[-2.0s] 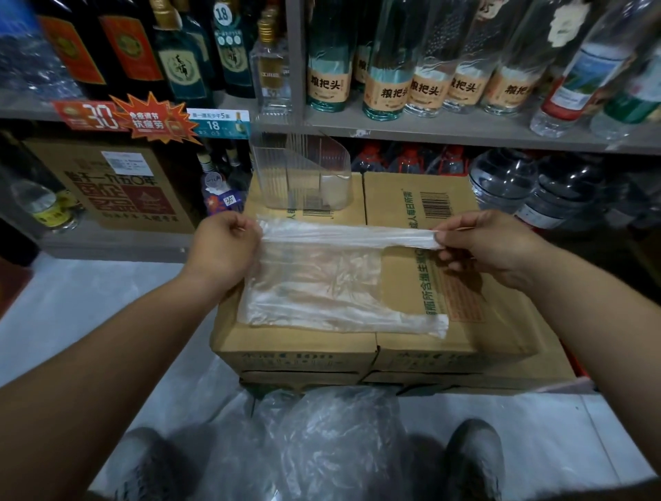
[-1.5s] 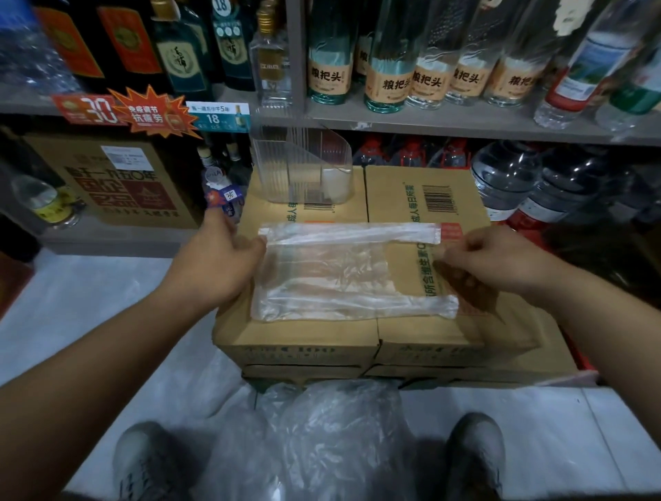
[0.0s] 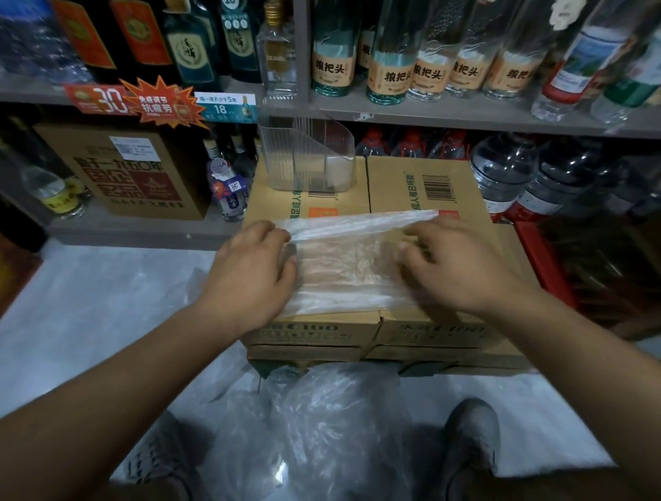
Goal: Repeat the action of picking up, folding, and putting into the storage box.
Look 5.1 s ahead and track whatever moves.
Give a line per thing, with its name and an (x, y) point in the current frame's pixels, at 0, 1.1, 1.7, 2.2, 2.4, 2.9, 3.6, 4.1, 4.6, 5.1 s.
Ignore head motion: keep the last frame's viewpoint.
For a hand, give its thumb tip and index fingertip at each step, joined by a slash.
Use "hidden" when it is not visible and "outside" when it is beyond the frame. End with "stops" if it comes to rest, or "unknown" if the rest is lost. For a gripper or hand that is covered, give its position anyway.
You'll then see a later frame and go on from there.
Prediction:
small translucent plastic bag: (341, 263) (333, 271) (331, 266) (329, 261) (327, 250) (319, 236) (337, 274) (333, 270) (335, 267) (320, 259)
left hand: (292, 254)/(286, 239) (287, 280)/(284, 261) (301, 296)/(293, 276) (284, 303)/(293, 293) (282, 267)/(287, 256) (273, 238)/(257, 223) (311, 278)/(309, 239) (310, 279)/(306, 235) (314, 303)/(300, 285) (273, 249)/(261, 268)
right hand: (401, 241)/(401, 231) (354, 291)/(355, 246) (346, 335)/(350, 316) (345, 319)/(350, 312) (349, 287)/(347, 286) (340, 214)/(335, 221) (339, 249)/(335, 241) (345, 269)/(350, 259) (359, 285)/(361, 284) (362, 238)/(363, 249)

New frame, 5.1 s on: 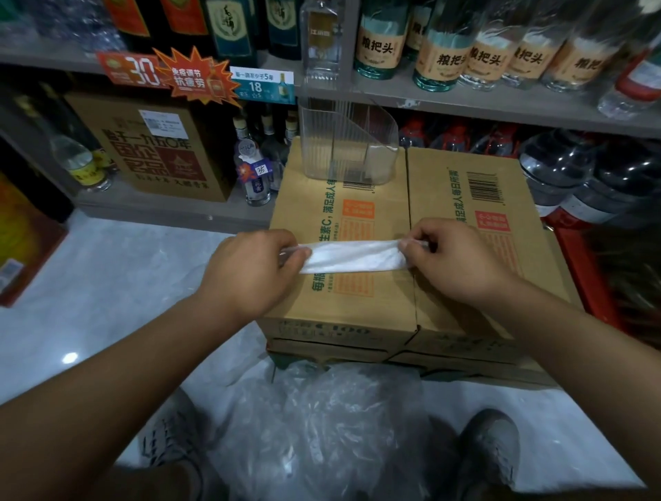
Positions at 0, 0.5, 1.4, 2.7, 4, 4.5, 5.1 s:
small translucent plastic bag: (354, 256) (364, 256) (362, 261) (369, 249) (354, 255) (348, 266) (343, 270)
left hand: (307, 243)/(292, 261) (346, 277)/(337, 227) (323, 309)/(315, 250) (350, 277)/(344, 278) (335, 305)/(326, 251) (333, 309)/(320, 266) (323, 317)/(316, 273)
right hand: (403, 238)/(402, 249) (397, 241)/(405, 248) (376, 283)/(369, 247) (386, 211)/(381, 216) (377, 236)/(386, 234) (369, 247)/(373, 247) (366, 274)/(371, 269)

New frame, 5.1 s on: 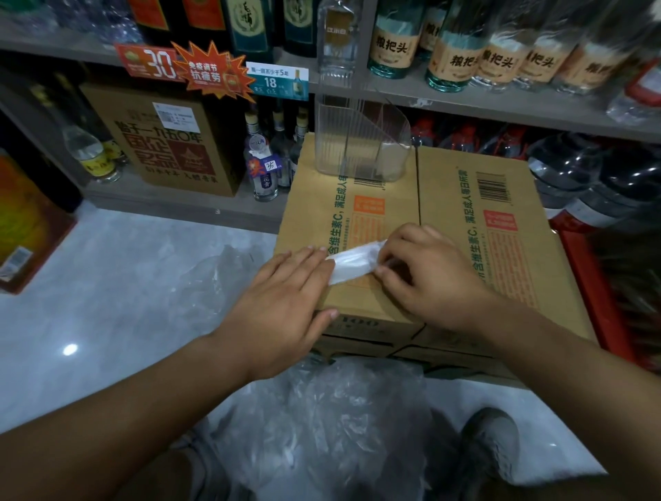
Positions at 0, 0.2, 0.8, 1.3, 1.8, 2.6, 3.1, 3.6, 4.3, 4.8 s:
small translucent plastic bag: (354, 262) (359, 275) (368, 267) (364, 269) (363, 266) (358, 268) (359, 268) (346, 265) (345, 263) (348, 273)
left hand: (334, 308)/(327, 265) (323, 316)/(328, 287) (336, 312)/(340, 298) (352, 314)/(360, 270) (355, 278)/(341, 282) (334, 285)/(349, 270) (351, 289)/(342, 288) (343, 285)/(337, 286) (343, 287)/(342, 265) (338, 278)/(339, 262)
right hand: (377, 267)/(381, 263) (366, 300)/(369, 274) (361, 321)/(365, 305) (374, 303)/(373, 305) (383, 245)/(382, 254) (379, 282)/(379, 292) (386, 261)/(387, 269) (359, 244)/(358, 249) (362, 285)/(361, 273) (364, 287)/(364, 280)

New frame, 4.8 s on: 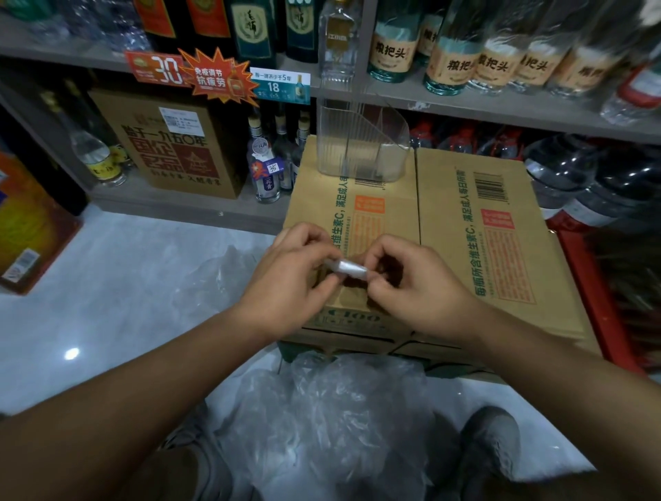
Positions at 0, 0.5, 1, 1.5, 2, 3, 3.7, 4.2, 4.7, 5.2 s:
small translucent plastic bag: (349, 270) (363, 243) (409, 99) (392, 144) (394, 153) stops
larger clear plastic bag: hidden hidden hidden hidden hidden (385, 426) (370, 427) (439, 352) (401, 273) (416, 277)
left hand: (340, 274)/(341, 259) (363, 260)/(351, 260) (334, 162)/(319, 149) (349, 149)/(320, 118) (345, 160)/(321, 130) (357, 367)/(341, 373) (360, 398)/(355, 375) (388, 244)/(368, 253) (360, 223)/(359, 196) (381, 202)/(355, 217)
right hand: (365, 283)/(365, 276) (372, 238)/(371, 236) (416, 88)/(417, 89) (396, 135)/(396, 132) (401, 152)/(393, 145) (418, 349)/(422, 354) (375, 389)/(381, 394) (448, 289)/(463, 290) (478, 174)/(468, 185) (453, 207)/(461, 191)

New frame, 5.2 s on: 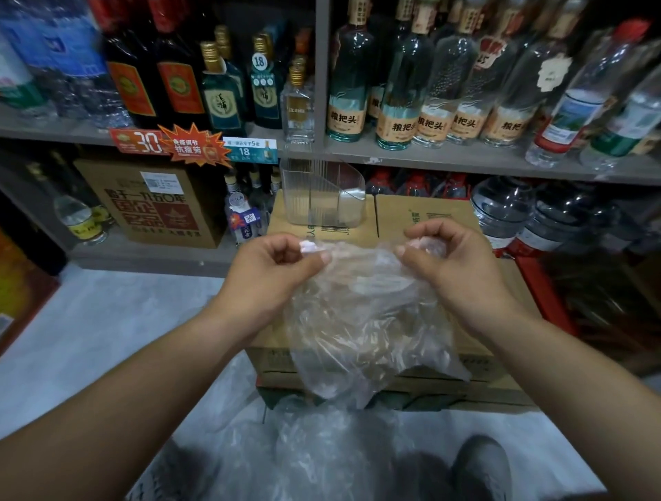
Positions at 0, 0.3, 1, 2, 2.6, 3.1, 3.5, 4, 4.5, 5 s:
larger clear plastic bag: (367, 315) (379, 301) (375, 308) (369, 320) (389, 322) (343, 285) (340, 275) (340, 279) (337, 285) (341, 289)
left hand: (333, 251)/(314, 264) (315, 264)/(306, 259) (311, 263)/(311, 256) (308, 273)/(306, 262) (320, 298)/(321, 298) (260, 284)/(261, 287) (253, 288)/(255, 292) (269, 274)/(252, 265) (278, 241)/(277, 247) (271, 236)/(273, 244)
right hand: (397, 250)/(403, 236) (432, 231)/(436, 231) (423, 226)/(417, 238) (412, 246)/(412, 249) (398, 211)/(397, 214) (397, 317)/(402, 328) (442, 314)/(446, 312) (451, 273)/(457, 274) (414, 232)/(425, 246) (437, 242)/(444, 247)

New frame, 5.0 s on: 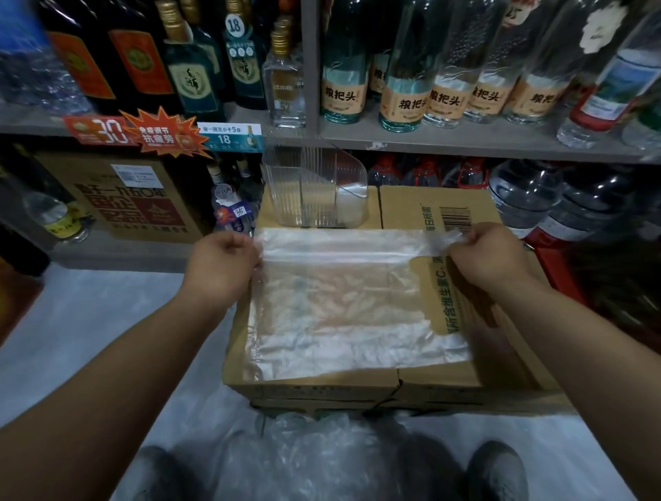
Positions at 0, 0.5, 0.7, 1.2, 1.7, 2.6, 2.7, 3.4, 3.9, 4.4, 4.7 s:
larger clear plastic bag: (341, 302) (335, 306) (350, 304) (334, 302) (354, 304) (348, 311) (346, 313) (346, 287) (347, 302) (358, 313) (346, 312)
left hand: (258, 243)/(259, 253) (303, 283)/(288, 243) (303, 283)/(289, 241) (301, 293)/(288, 248) (306, 341)/(293, 273) (274, 379)/(278, 377) (272, 365)/(276, 368) (273, 300)/(261, 285) (295, 299)/(281, 245) (330, 346)/(325, 281) (331, 348)/(321, 284)
right hand: (453, 244)/(461, 250) (348, 270)/(357, 236) (398, 262)/(405, 232) (350, 308)/(353, 259) (409, 323)/(414, 276) (366, 399)/(375, 381) (370, 389)/(373, 381) (367, 254)/(362, 257) (349, 269)/(343, 273) (365, 273)/(359, 268) (345, 337)/(348, 286)

